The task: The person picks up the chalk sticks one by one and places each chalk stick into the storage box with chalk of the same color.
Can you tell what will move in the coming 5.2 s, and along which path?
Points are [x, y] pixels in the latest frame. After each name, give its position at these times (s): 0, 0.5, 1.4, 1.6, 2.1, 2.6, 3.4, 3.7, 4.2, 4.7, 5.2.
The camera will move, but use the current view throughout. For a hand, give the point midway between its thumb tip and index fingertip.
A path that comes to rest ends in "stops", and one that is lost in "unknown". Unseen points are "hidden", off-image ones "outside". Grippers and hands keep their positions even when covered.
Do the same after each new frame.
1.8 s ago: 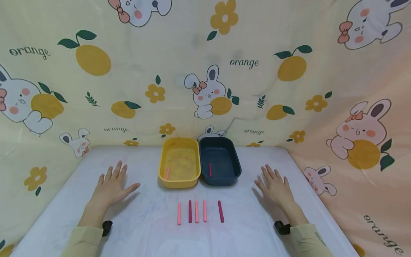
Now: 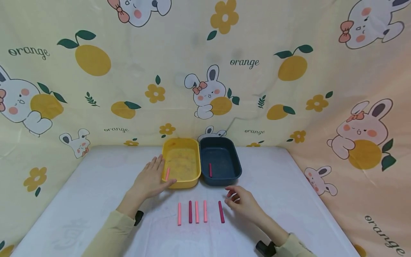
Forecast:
dark red chalk stick: [221, 212] [221, 212] [221, 212] [222, 213] [221, 212] [221, 212] [221, 193] [220, 184] [218, 170] [217, 166] [216, 167]
right hand: [229, 195] [223, 201] [220, 205] [220, 206] [221, 205] [221, 204] [223, 186] [223, 176] [221, 162] stops

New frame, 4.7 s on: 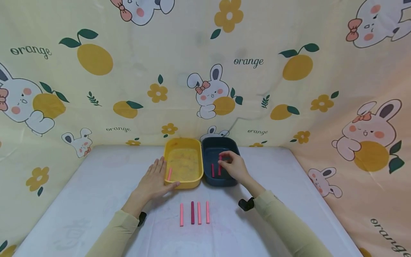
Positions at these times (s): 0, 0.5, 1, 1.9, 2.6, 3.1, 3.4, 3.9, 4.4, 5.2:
right hand: [223, 158] [222, 160] [220, 163] [220, 165] [220, 164] [220, 156] [219, 154] [218, 160] [214, 179] [210, 201]

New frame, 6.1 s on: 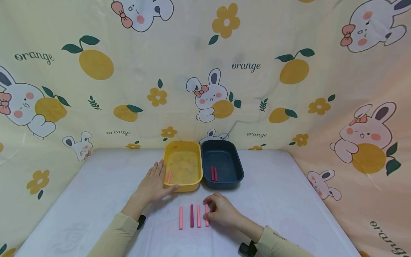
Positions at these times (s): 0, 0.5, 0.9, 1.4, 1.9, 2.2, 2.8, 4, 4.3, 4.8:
pink chalk stick: [207, 216] [207, 215] [207, 216] [206, 213] [205, 205] [203, 199] [195, 182] [177, 169] [176, 171] [174, 174]
right hand: [207, 210] [206, 209] [206, 209] [207, 207] [207, 196] [205, 190] [199, 173] [181, 161] [179, 163] [178, 167]

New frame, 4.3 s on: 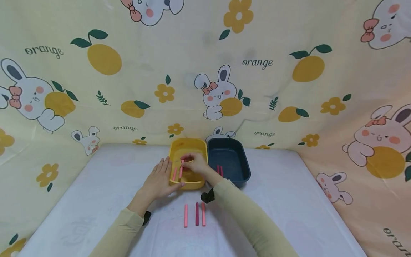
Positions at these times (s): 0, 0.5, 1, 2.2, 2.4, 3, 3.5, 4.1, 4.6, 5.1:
right hand: [185, 161] [184, 165] [183, 168] [184, 166] [185, 164] [188, 162] [199, 164] [207, 187] [206, 206] [205, 211]

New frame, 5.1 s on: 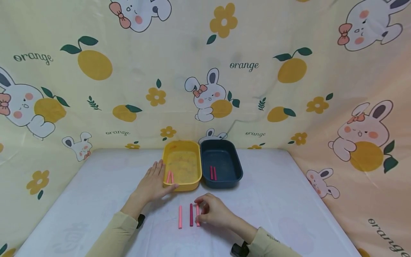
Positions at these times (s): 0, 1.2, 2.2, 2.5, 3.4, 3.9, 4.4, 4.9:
pink chalk stick: [198, 216] [197, 216] [198, 215] [198, 213] [196, 195] [191, 184] [184, 176] [178, 173]
right hand: [198, 211] [197, 212] [198, 209] [199, 206] [199, 187] [194, 175] [188, 167] [181, 166]

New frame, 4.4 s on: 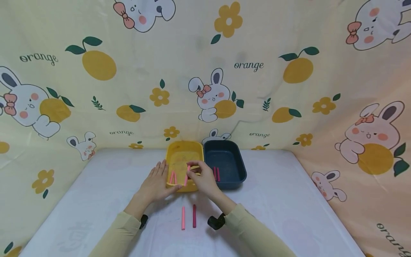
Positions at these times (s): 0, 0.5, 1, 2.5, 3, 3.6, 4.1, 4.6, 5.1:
pink chalk stick: [187, 176] [181, 174] [180, 175] [179, 178] stops
right hand: [191, 168] [185, 166] [182, 168] [182, 173] [182, 173] [183, 167] [185, 164] [190, 169] [198, 187]

